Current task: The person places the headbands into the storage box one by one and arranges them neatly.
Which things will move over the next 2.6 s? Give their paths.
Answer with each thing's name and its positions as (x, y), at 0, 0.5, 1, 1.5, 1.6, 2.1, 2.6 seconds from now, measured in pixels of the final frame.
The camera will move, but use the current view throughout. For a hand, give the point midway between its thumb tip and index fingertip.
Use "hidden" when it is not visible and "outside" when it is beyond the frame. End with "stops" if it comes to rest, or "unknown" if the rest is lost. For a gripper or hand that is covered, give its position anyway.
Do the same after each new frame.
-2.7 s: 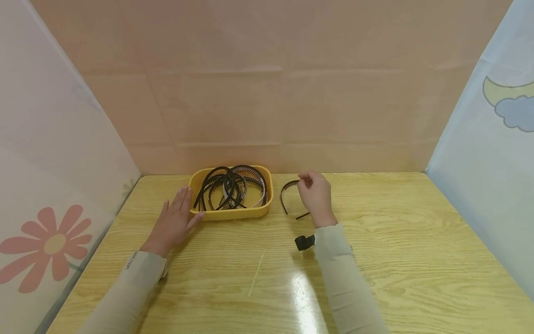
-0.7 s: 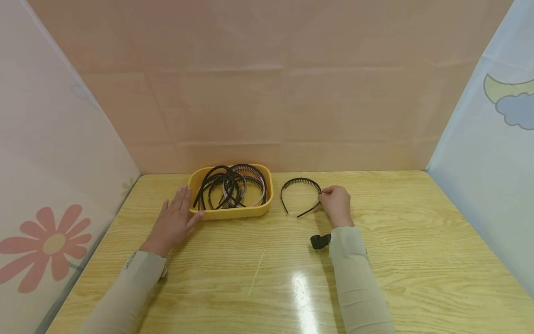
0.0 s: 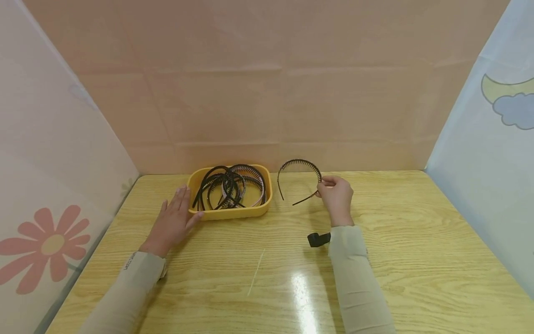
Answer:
black toothed headband: (300, 179) (283, 176) (265, 179) (250, 179) stops
right hand: (325, 182) (307, 180) (288, 183) (272, 183) stops

